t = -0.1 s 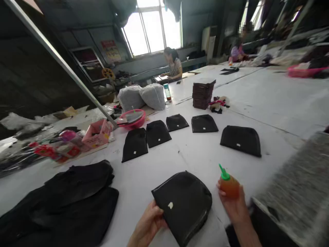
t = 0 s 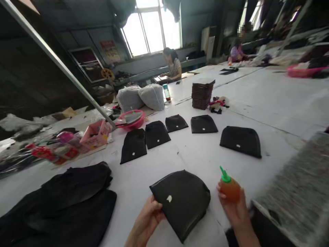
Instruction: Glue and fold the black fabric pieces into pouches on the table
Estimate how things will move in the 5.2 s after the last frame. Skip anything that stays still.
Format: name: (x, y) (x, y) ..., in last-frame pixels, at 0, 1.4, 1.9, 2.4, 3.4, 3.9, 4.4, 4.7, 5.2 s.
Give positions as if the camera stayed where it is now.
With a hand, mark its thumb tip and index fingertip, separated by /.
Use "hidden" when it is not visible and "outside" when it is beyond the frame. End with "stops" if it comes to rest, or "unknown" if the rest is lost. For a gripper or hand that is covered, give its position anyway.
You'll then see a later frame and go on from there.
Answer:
orange glue bottle with green nozzle: (230, 189) hidden hidden hidden (211, 187) (215, 186) stops
black fabric pouch piece: (181, 201) (177, 125) stops
black fabric pouch piece: hidden hidden hidden (110, 210) (157, 218) (153, 217) (164, 203) (166, 199) (164, 234)
left hand: (163, 203)/(165, 189) (184, 138)/(181, 137) (133, 209)/(138, 201) (105, 223)/(109, 222) (134, 243)/(143, 237) (154, 171)/(156, 171) (164, 204)/(163, 202) (163, 194)/(164, 193) (151, 196)/(153, 195)

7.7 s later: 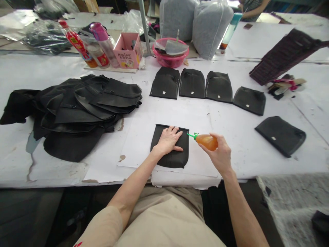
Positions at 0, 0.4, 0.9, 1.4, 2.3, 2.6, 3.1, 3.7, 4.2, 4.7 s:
orange glue bottle with green nozzle: (206, 141) (207, 141) (208, 149) (208, 157) (210, 170) (210, 173) (210, 175) (209, 179) (208, 183) (207, 179)
left hand: (181, 149)/(181, 133) (181, 149)/(181, 133) (181, 149)/(181, 133) (181, 149)/(181, 133) (181, 159)/(183, 148) (178, 162)/(181, 157) stops
right hand: (200, 143)/(209, 134) (200, 143)/(210, 134) (201, 151)/(212, 141) (201, 160)/(212, 149) (203, 173)/(215, 163) (203, 176)/(215, 165) (203, 178)/(215, 168) (202, 181)/(215, 171) (201, 187)/(214, 176) (203, 184)/(213, 172)

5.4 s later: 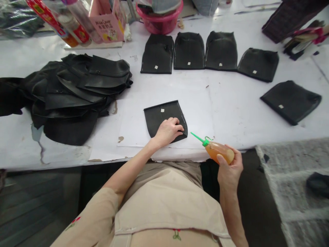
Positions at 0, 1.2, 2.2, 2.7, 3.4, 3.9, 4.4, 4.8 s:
orange glue bottle with green nozzle: (219, 152) (206, 155) (198, 157) (194, 158) (186, 160) (188, 158) (221, 159) (205, 159)
left hand: (181, 133)/(182, 132) (184, 130)/(184, 128) (175, 136)/(180, 128) (172, 139)/(175, 130) (168, 137)/(171, 130) (168, 136)/(171, 130) (180, 132)/(176, 126) (182, 131)/(177, 125)
right hand: (215, 154)/(227, 148) (199, 156)/(214, 148) (191, 161)/(205, 151) (187, 162)/(200, 152) (180, 165)/(192, 153) (183, 162)/(194, 150) (222, 160)/(225, 152) (198, 162)/(214, 154)

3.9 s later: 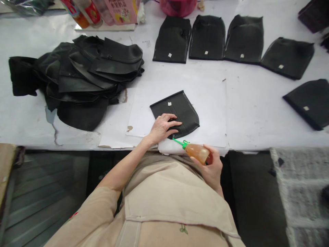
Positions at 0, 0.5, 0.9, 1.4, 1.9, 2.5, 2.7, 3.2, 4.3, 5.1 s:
orange glue bottle with green nozzle: (197, 153) (233, 158) (215, 157) (216, 158) (218, 157) (208, 158) (205, 158) (203, 158) (184, 151) (181, 148)
left hand: (177, 130)/(181, 124) (190, 127)/(187, 120) (192, 126)/(188, 119) (190, 129)/(187, 120) (190, 129)/(187, 119) (191, 129)/(187, 119) (191, 129)/(187, 119) (183, 130)/(184, 121) (159, 123)/(156, 123) (158, 122)/(156, 124)
right hand: (192, 157)/(204, 146) (236, 159)/(239, 152) (207, 159)/(225, 153) (206, 159)/(225, 154) (208, 158)/(227, 153) (198, 160)/(216, 153) (197, 160)/(214, 153) (194, 160)/(211, 153) (177, 155)/(190, 143) (178, 151)/(186, 140)

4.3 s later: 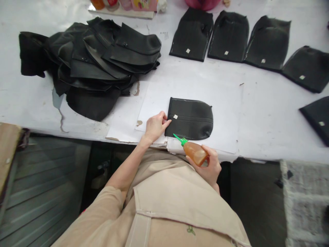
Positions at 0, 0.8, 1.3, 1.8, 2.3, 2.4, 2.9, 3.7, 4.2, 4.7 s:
orange glue bottle with green nozzle: (195, 153) (191, 150) (278, 153) (288, 150) (288, 153) (286, 154) (285, 154) (283, 148) hidden hidden
black fabric pouch piece: (189, 119) (189, 120) (190, 123) (207, 123) outside outside (309, 81) (304, 82) stops
left hand: (169, 121)/(166, 121) (169, 120)/(166, 122) (178, 117)/(171, 114) (207, 114)/(208, 105) outside outside (314, 91)/(315, 79) (269, 113)/(269, 110) (155, 78)/(159, 72) (152, 53)/(147, 65)
right hand: (187, 157)/(202, 146) (189, 153)/(197, 142) (302, 159)/(280, 145) (312, 157)/(291, 144) (309, 163)/(291, 148) (304, 162)/(288, 148) (303, 164)/(287, 148) (304, 154)/(284, 144) unknown

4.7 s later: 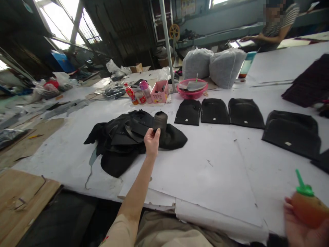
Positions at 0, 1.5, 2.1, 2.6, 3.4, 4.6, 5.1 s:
orange glue bottle with green nozzle: hidden (305, 207) (305, 205) (303, 208) (303, 206) (234, 167) (232, 166)
black fabric pouch piece: (167, 133) (190, 175) (195, 173) (217, 189) (193, 174) stops
left hand: (161, 131)/(158, 137) (185, 175)/(187, 176) (196, 170)/(197, 170) (203, 173)/(201, 173) (199, 160)/(199, 154) (203, 169)/(203, 158) (203, 169)/(203, 158)

